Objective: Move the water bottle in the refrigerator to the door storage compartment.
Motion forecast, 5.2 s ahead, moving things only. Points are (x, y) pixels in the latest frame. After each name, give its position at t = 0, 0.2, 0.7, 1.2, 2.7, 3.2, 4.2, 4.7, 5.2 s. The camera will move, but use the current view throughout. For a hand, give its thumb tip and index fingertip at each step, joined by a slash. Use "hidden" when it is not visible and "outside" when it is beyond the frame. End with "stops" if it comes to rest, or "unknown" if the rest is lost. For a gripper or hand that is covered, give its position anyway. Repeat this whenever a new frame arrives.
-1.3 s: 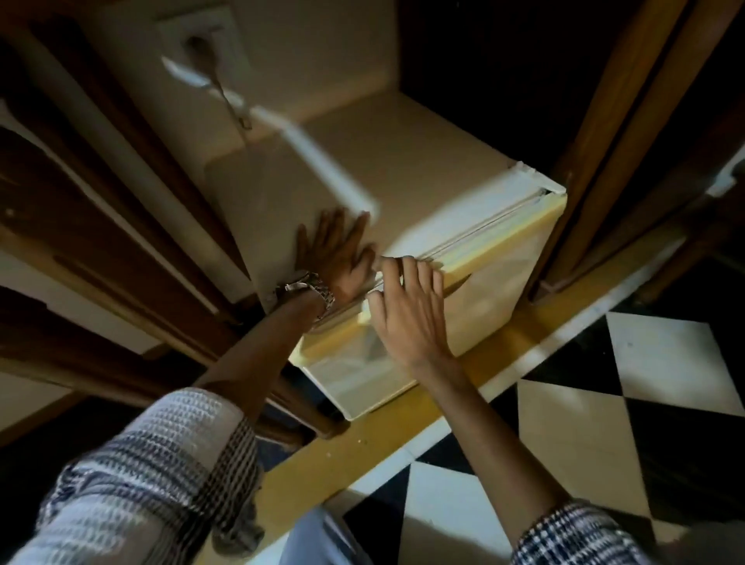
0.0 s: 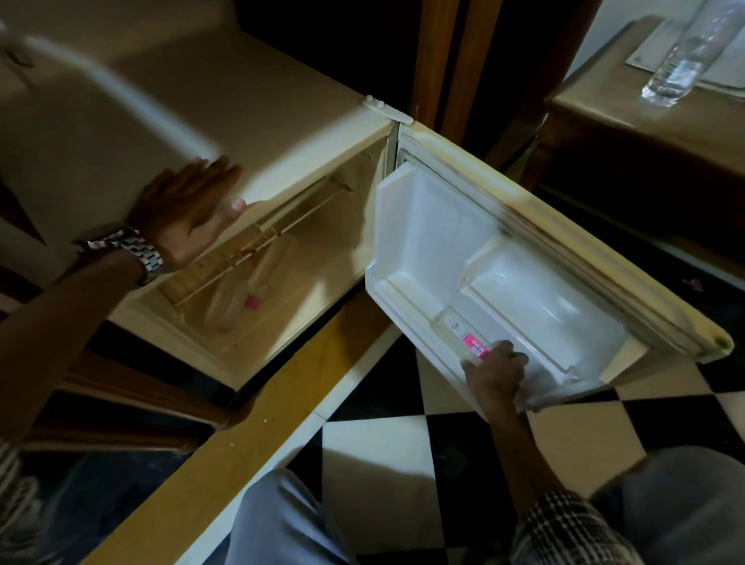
pink-capped water bottle: (468, 338) (470, 338) (402, 258) (396, 266) stops
pink-capped water bottle: (267, 271) (267, 271) (267, 271) (267, 271) (310, 307) (401, 299) (419, 280) stops
pink-capped water bottle: (228, 298) (228, 298) (228, 298) (228, 298) (228, 298) (228, 298) (228, 298) (254, 303) (286, 308)
right hand: (465, 366)/(500, 353) (487, 371)/(497, 353) (417, 274)/(408, 259) (386, 288)/(368, 272) (281, 311)/(308, 319) (384, 300)/(416, 282) (318, 297)/(322, 278) (204, 287)/(252, 276) (285, 297)/(285, 300)

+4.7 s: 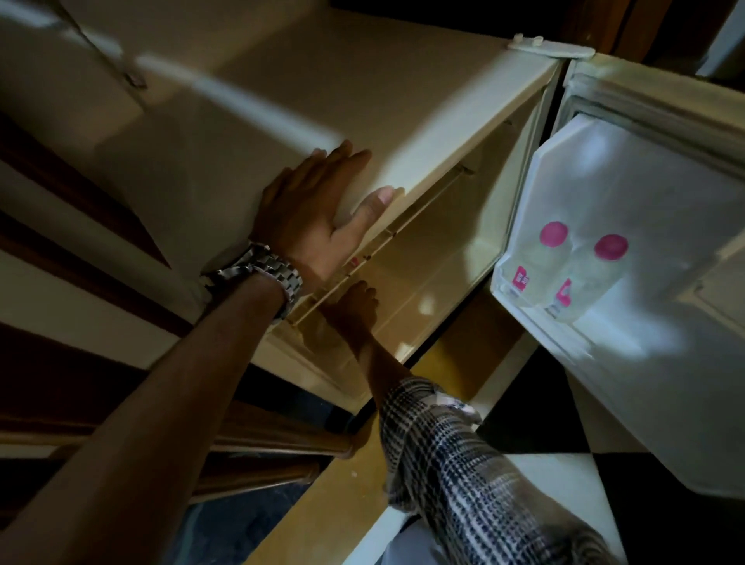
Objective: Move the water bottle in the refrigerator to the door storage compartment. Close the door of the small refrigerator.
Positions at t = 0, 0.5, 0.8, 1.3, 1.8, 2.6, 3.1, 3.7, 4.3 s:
small refrigerator door: (652, 268) (652, 268) (652, 268) (652, 268) (652, 268) (652, 268) outside (525, 366) (449, 291)
pink-capped water bottle: (373, 318) (412, 324) (543, 318) (650, 299) (656, 308) outside outside hidden hidden
left hand: (383, 186)/(368, 146) (383, 186)/(366, 144) (387, 176)/(362, 146) (401, 157)/(360, 136) (403, 157)/(363, 134) (402, 157)/(363, 130) (409, 157)/(364, 131) (385, 201)/(352, 160) (405, 246)/(349, 165)
right hand: (314, 301)/(360, 285) (407, 309)/(404, 312) (529, 322)/(545, 294) (642, 313)/(655, 293) (606, 320)/(659, 305) (647, 101)/(686, 49) (695, 84)/(710, 117) (485, 174)/(523, 112) (378, 167)/(388, 157)

